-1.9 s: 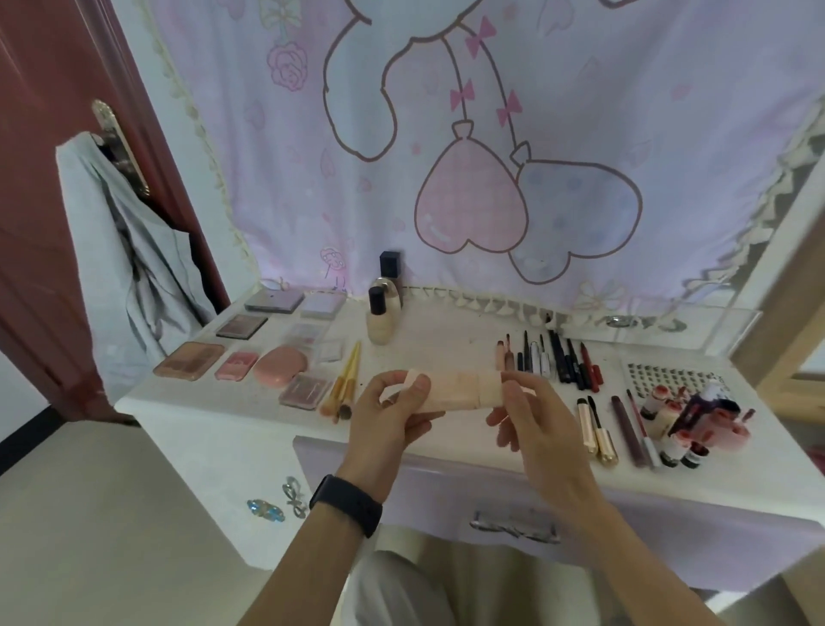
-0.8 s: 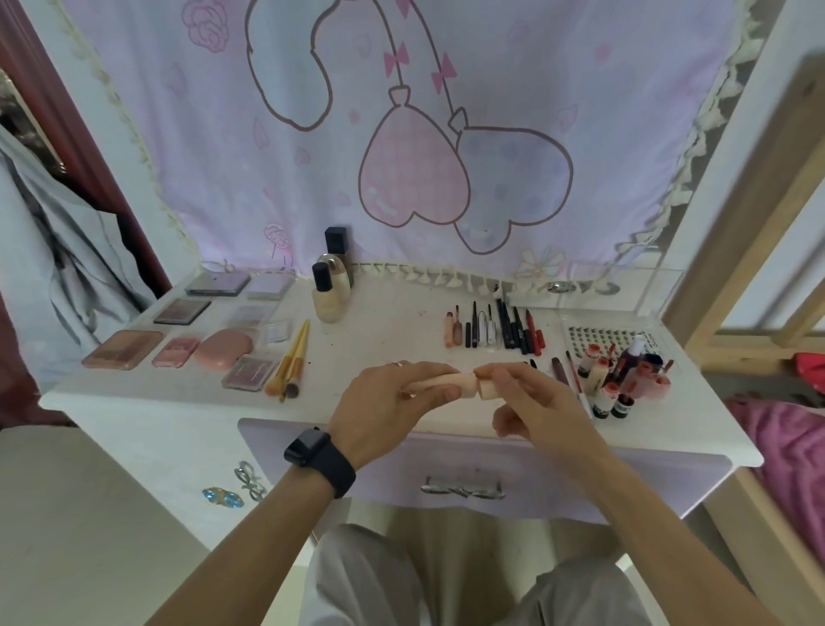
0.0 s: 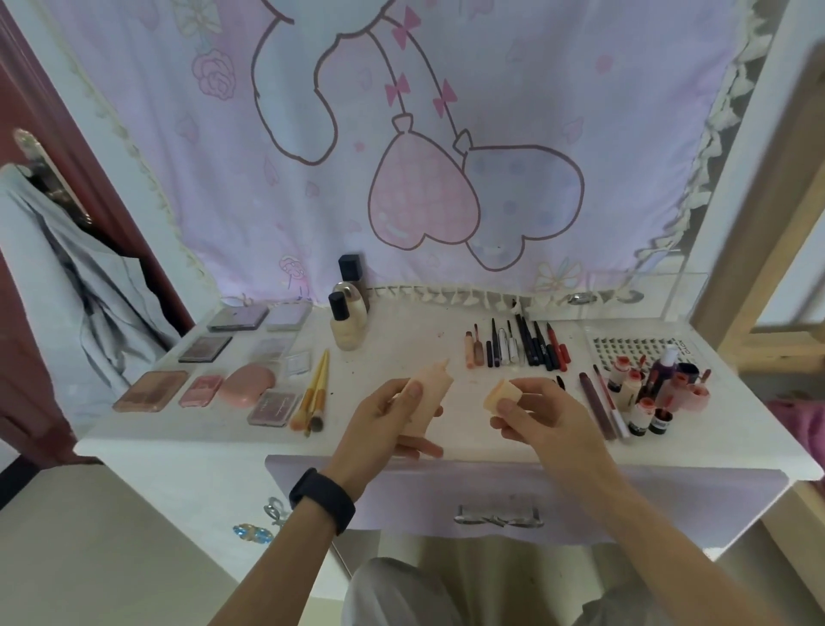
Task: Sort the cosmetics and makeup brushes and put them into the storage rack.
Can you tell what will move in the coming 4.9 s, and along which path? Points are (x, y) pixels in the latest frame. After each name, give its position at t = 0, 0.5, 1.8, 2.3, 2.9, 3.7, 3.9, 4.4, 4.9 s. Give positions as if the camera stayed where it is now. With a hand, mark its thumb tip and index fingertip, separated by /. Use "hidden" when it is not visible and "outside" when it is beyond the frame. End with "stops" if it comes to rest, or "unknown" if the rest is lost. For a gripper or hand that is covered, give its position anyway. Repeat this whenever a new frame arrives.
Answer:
peach cosmetic tube: (427, 398) (420, 341) (419, 317) stops
small peach tube cap: (503, 396) (470, 373) (457, 307) (447, 310) stops
beige foundation bottle: (346, 333) (346, 333) (346, 333) (346, 333) (346, 333) (346, 333) (345, 330) (350, 341) (443, 394)
black cap with applicator wand: (338, 305) (338, 305) (338, 305) (338, 305) (338, 305) (338, 305) (339, 305) (346, 313) (465, 368)
left hand: (419, 382)/(429, 385) (413, 328)/(412, 330) (419, 331)/(417, 315) (417, 331)/(415, 314) (419, 331)/(417, 313) (347, 317)/(317, 299) (348, 320)/(318, 307) (357, 329)/(338, 325) (466, 396)/(450, 368)
right hand: (500, 403)/(503, 389) (464, 378)/(470, 363) (454, 307)/(457, 306) (450, 309)/(451, 309) (458, 310)/(458, 305) (437, 412)/(440, 403) (438, 411)/(441, 404) (440, 409)/(440, 400) (485, 355)/(473, 360)

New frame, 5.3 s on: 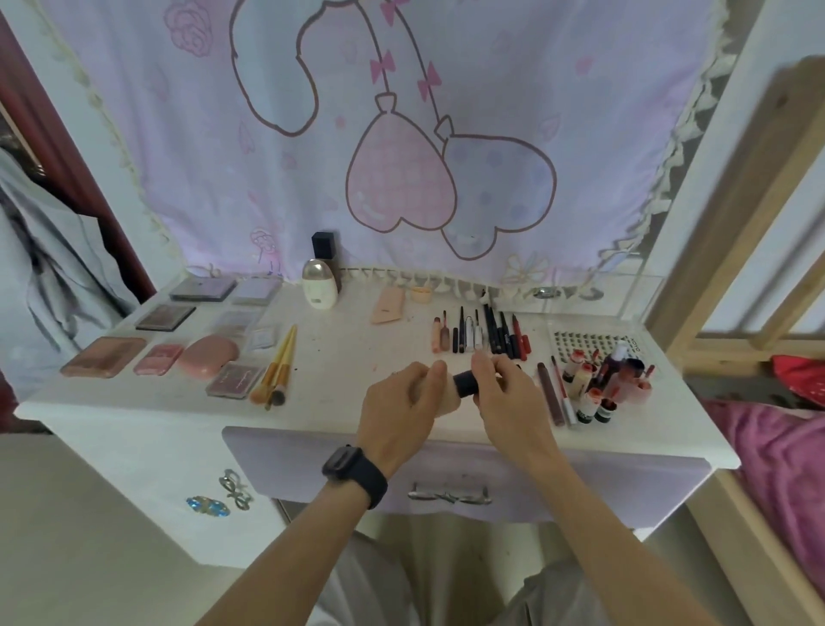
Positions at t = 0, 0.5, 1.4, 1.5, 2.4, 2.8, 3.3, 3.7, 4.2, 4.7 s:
beige foundation bottle: (445, 394) (438, 411) (414, 393) (417, 394) (410, 391) (400, 387) (386, 379) (367, 351) (376, 314) (386, 319)
black cap with applicator wand: (467, 383) (462, 401) (451, 380) (451, 384) (456, 378) (464, 370) (478, 353) (480, 336) (443, 304) (417, 320)
left hand: (441, 366)/(438, 394) (442, 379)/(447, 420) (411, 354)/(397, 397) (414, 356)/(400, 399) (408, 353)/(409, 390) (397, 349)/(410, 376) (380, 342)/(394, 374) (362, 323)/(382, 342) (391, 323)/(379, 304) (395, 324)/(384, 302)
right hand: (474, 353)/(470, 385) (471, 363)/(474, 390) (448, 392)/(442, 359) (439, 360)/(445, 366) (438, 373)/(439, 378) (446, 378)/(438, 363) (463, 367)/(455, 345) (467, 342)/(466, 325) (435, 304)/(433, 291) (412, 321)/(415, 313)

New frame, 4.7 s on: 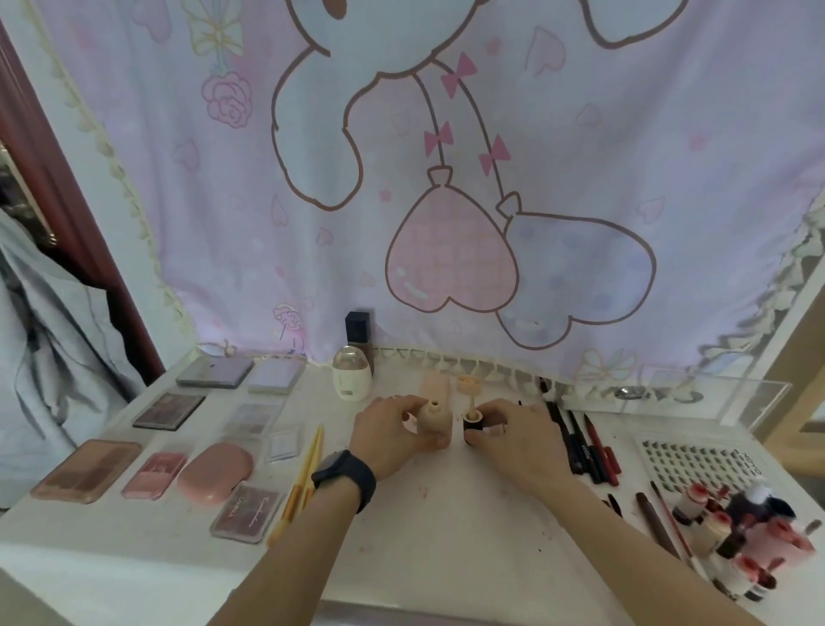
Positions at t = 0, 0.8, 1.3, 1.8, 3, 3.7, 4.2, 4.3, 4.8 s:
rounded white bottle: (352, 382) (352, 382) (352, 382) (352, 385) (542, 597) (516, 595) (511, 585) (513, 585) (501, 577)
shiny domed cap: (349, 358) (349, 358) (349, 358) (353, 366) (600, 614) (571, 603) (567, 585) (570, 583) (574, 572)
left hand: (448, 432)/(431, 399) (435, 426)/(419, 386) (353, 381)/(319, 344) (360, 376)/(342, 362) outside/(552, 554) (491, 521)/(504, 604) (483, 517)/(494, 607) (480, 512)/(496, 608) (462, 508)/(480, 581)
right hand: (468, 428)/(470, 414) (481, 438)/(494, 407) (451, 533)/(448, 493) (450, 538)/(452, 502) (584, 570)/outside (568, 594)/(551, 578) (561, 602)/(536, 558) (567, 600)/(540, 548) (558, 581)/(548, 541)

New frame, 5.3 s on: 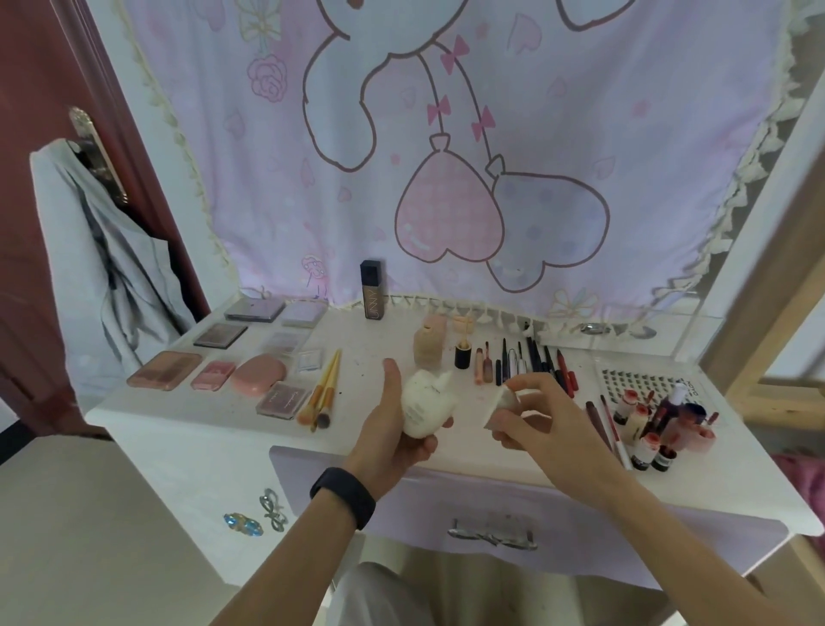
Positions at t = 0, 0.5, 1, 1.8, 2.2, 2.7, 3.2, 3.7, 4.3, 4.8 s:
rounded white bottle: (427, 404) (410, 368) (415, 360) (418, 364) stops
shiny domed cap: (501, 407) (474, 408) (465, 374) (461, 386) stops
brown rectangular foundation bottle: (373, 302) (373, 302) (373, 302) (373, 302) (373, 302) (373, 302) (373, 302) (374, 294) (361, 297) (405, 384)
black square cap: (371, 272) (371, 272) (371, 272) (371, 272) (371, 272) (371, 272) (371, 272) (374, 272) (330, 264) (434, 358)
left hand: (396, 359)/(448, 398) (428, 380)/(415, 358) (429, 378)/(419, 351) (423, 385)/(419, 356) (417, 387)/(414, 355) (408, 390)/(411, 357) (373, 333)/(359, 298) (383, 294)/(371, 258) (343, 271)/(323, 275) (419, 368)/(420, 350)
right hand: (495, 411)/(501, 392) (464, 410)/(482, 400) (461, 376)/(459, 364) (467, 382)/(456, 362) (468, 384)/(458, 360) (473, 392)/(463, 369) (445, 432)/(446, 418) (445, 433)/(444, 417) (445, 430)/(445, 417) (479, 364)/(464, 370)

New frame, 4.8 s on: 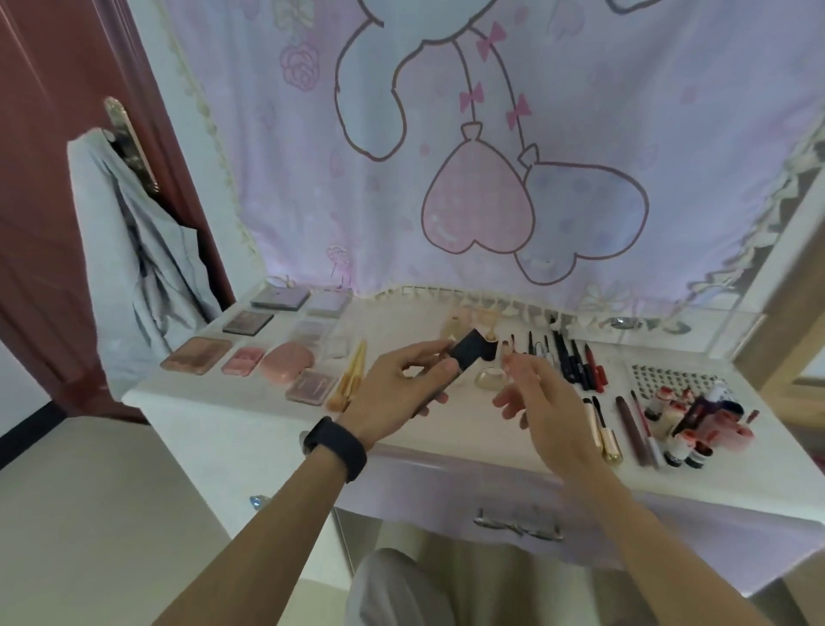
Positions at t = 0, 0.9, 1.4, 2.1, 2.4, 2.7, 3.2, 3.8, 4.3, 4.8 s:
brown rectangular foundation bottle: (436, 374) (518, 389) (464, 363) (430, 383) (439, 389) (440, 395) stops
black square cap: (468, 348) (551, 376) (565, 329) (504, 407) (496, 407) stops
bunch of yellow makeup brushes: (349, 379) (349, 379) (349, 379) (349, 379) (349, 379) (349, 379) (349, 379) (349, 379) (355, 372) (376, 382)
left hand: (453, 358)/(453, 341) (546, 400)/(524, 387) (491, 366)/(478, 363) (459, 382)/(425, 368) (471, 390)/(436, 374) (473, 409)/(431, 373) (451, 415)/(443, 393) (448, 413)/(437, 391) (356, 393)/(348, 379) (372, 401)/(373, 396)
right hand: (515, 356)/(497, 362) (556, 353)/(547, 377) (573, 304)/(556, 325) (497, 410)/(507, 399) (491, 415)/(501, 402) (488, 422)/(496, 396) (495, 427)/(498, 402) (492, 422)/(498, 397) (493, 432)/(511, 381) (509, 444)/(532, 401)

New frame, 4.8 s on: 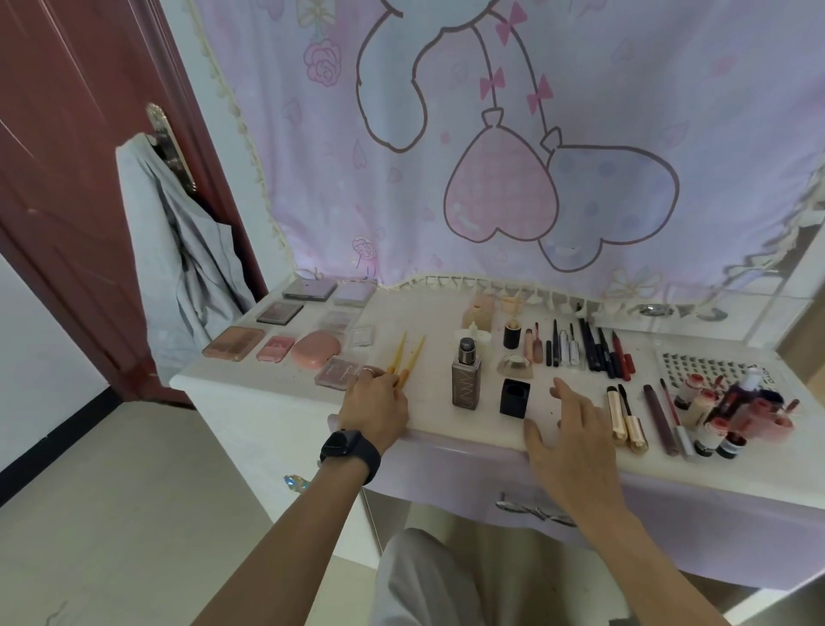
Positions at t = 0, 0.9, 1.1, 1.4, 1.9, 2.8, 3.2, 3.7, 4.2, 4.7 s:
bunch of yellow makeup brushes: (400, 368) (435, 376) stops
small clear eyeshadow palette: (336, 373) (336, 373) (336, 373) (342, 374) (344, 381) (572, 442) (586, 439) (583, 442) (569, 440) (566, 434)
left hand: (395, 386)/(397, 382) (438, 398)/(436, 388) (409, 389)/(401, 369) (353, 384)/(332, 361) (359, 387)/(332, 368) (566, 434)/(563, 402) (595, 468)/(584, 395) (579, 440)/(564, 388) (569, 435)/(563, 396) (562, 426)/(550, 388)
right hand: (530, 429)/(554, 388) (537, 447)/(544, 425) (535, 454)/(535, 437) (471, 451)/(472, 426) (467, 450)/(470, 424) (578, 444)/(559, 441) (595, 433)/(570, 444) (572, 445)/(570, 424) (571, 446)/(564, 417) (563, 433)/(558, 405)

